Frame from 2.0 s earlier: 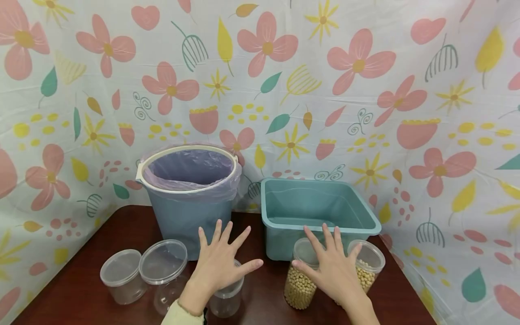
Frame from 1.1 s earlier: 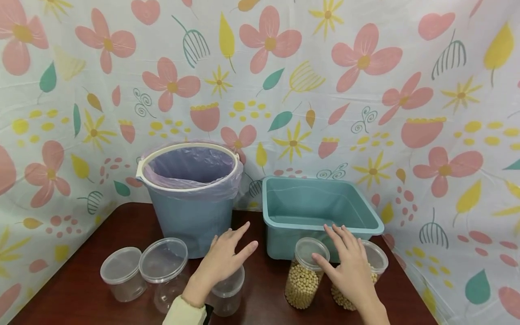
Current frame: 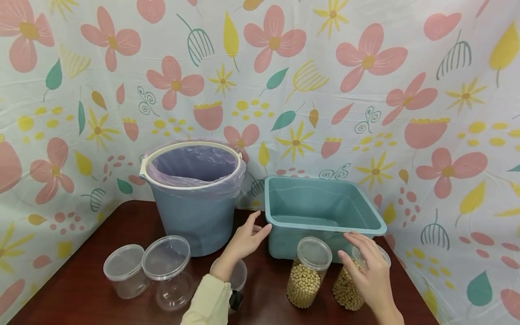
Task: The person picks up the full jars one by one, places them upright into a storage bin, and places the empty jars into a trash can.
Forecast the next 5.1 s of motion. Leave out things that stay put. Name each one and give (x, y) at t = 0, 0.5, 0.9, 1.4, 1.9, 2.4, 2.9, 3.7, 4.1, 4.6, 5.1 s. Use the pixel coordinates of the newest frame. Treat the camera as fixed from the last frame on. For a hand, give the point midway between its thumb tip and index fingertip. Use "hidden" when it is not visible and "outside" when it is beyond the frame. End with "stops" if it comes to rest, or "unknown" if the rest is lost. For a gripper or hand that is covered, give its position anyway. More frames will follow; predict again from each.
clear lidded jar of soybeans: (354, 278) (354, 278) (354, 278) (354, 278) (354, 278) (354, 278) (352, 275) (359, 272) (365, 263) (369, 246) (381, 229)
left hand: (274, 218) (278, 214) (282, 213) (281, 211) stops
right hand: (349, 243) (357, 247) (366, 252) (376, 253) (383, 256) (378, 254) (373, 255) (387, 252) (400, 245) (410, 227) (420, 205)

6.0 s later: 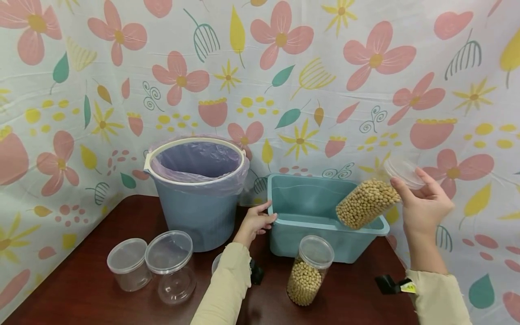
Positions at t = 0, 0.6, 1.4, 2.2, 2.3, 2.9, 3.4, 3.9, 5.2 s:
clear lidded jar of soybeans: (378, 194) (360, 198) (347, 211) stops
right hand: (413, 173) (389, 183) (359, 203) (359, 215) (360, 215) (361, 213) (349, 222) (339, 235) (324, 253)

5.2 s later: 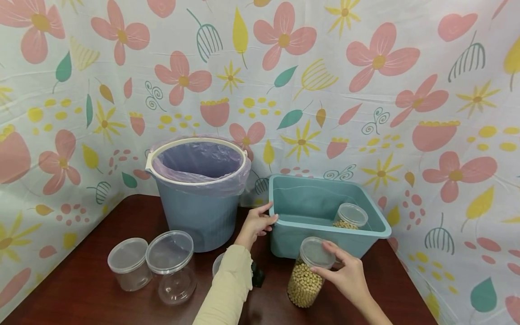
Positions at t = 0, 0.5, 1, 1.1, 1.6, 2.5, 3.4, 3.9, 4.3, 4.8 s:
clear lidded jar of soybeans: (310, 272) (313, 268) (321, 257) (324, 254) (331, 237) (334, 211) (330, 191) (322, 201) (318, 209) (314, 211)
right hand: (326, 255) (331, 247) (340, 234) (343, 230) (354, 212) (362, 180) (360, 168) (343, 185) (333, 199) (325, 207)

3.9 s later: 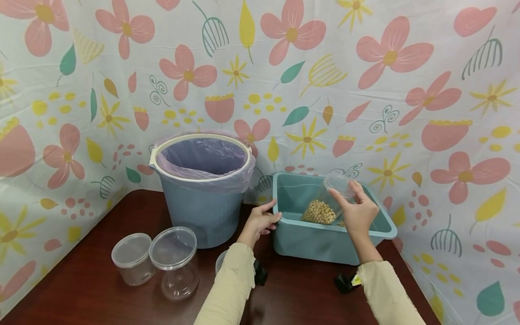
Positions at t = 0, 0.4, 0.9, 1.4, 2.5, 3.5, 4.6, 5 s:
clear lidded jar of soybeans: (328, 200) (323, 209) (319, 211) stops
left hand: (287, 206) (288, 207) (288, 207) (287, 207) (289, 206) (282, 223) (252, 239) (242, 248)
right hand: (349, 185) (339, 199) (330, 207) (330, 209) (328, 213) (319, 214) (302, 192) (294, 182)

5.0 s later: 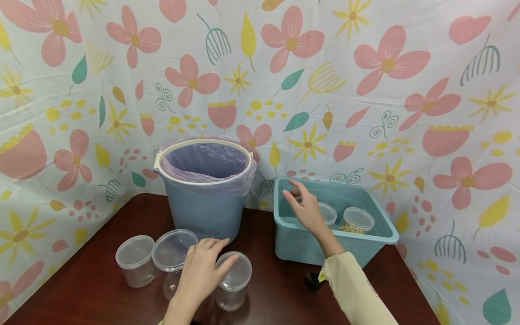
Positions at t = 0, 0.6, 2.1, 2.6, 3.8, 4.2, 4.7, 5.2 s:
left hand: (242, 250) (226, 259) (193, 272) (185, 269) (148, 253) stops
right hand: (294, 186) (288, 168) (250, 166) stops

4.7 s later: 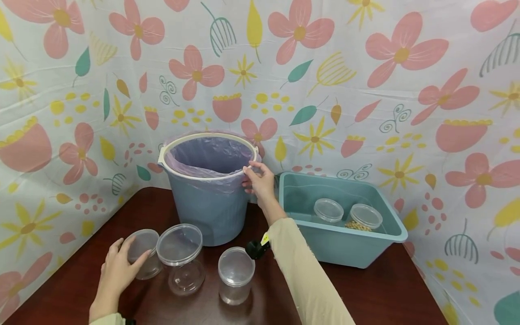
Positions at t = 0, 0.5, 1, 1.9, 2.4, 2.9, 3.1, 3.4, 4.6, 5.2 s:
short empty clear lidded jar: (144, 254) (144, 254) (144, 253) (137, 242) (129, 230) (121, 201) (121, 186) (122, 168) (198, 159) hidden
left hand: (151, 244) (154, 247) (153, 248) (146, 234) (137, 223) (126, 195) (127, 180) (130, 164) (205, 154) (209, 164)

